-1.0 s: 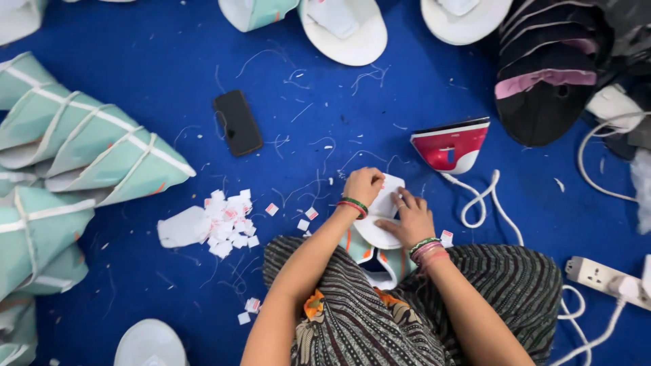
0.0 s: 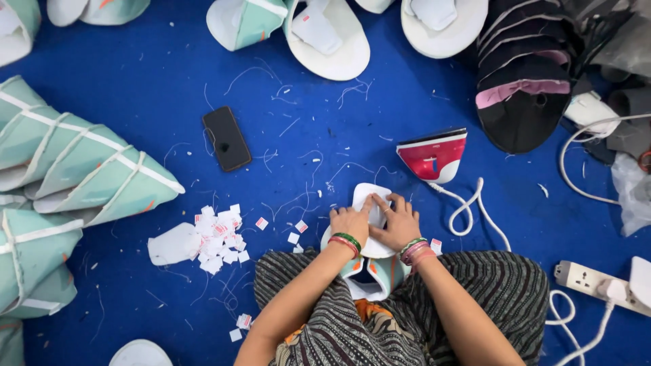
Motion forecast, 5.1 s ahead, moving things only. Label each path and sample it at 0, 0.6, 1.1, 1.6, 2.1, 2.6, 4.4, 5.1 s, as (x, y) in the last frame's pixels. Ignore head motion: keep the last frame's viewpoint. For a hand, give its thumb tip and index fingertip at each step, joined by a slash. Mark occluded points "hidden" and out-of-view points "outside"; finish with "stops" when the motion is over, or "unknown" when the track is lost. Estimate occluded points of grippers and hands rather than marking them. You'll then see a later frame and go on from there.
red and white clothes iron: (433, 157) (404, 158) (398, 180) (374, 188) (379, 164) (364, 186) (430, 168) (430, 168)
mint green and white shoe upper: (140, 356) (140, 356) (140, 356) (140, 356) (140, 356) (140, 356) outside outside
left hand: (366, 223)/(370, 195) (358, 218)/(371, 190) (392, 269)/(380, 230) (390, 269)/(379, 226) (389, 272)/(379, 228) (386, 266)/(376, 224) (156, 363)/(145, 362) (146, 341)/(102, 346)
right hand: (370, 229)/(377, 194) (402, 161)/(419, 147) (371, 179)/(394, 166) (361, 186)/(380, 173) (357, 172)/(379, 156) (353, 180)/(374, 167) unknown

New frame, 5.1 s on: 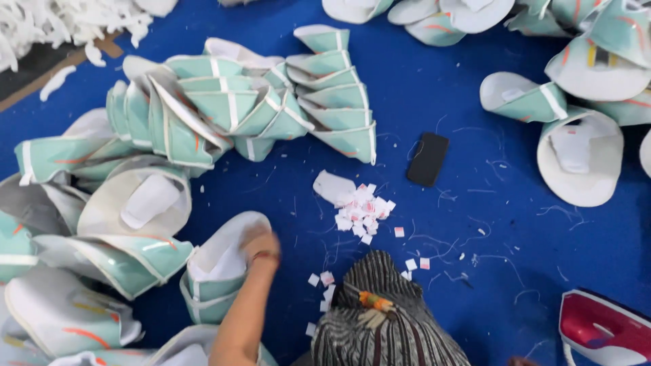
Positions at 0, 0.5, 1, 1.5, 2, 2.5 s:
mint green and white shoe upper: (226, 260) (494, 178) (562, 281) (553, 314) (522, 326) (527, 327)
left hand: (278, 238)/(262, 217) (400, 229)/(427, 225) (497, 291)/(499, 264) (522, 326)/(503, 313) (447, 280)/(448, 276) (423, 278)/(418, 273)

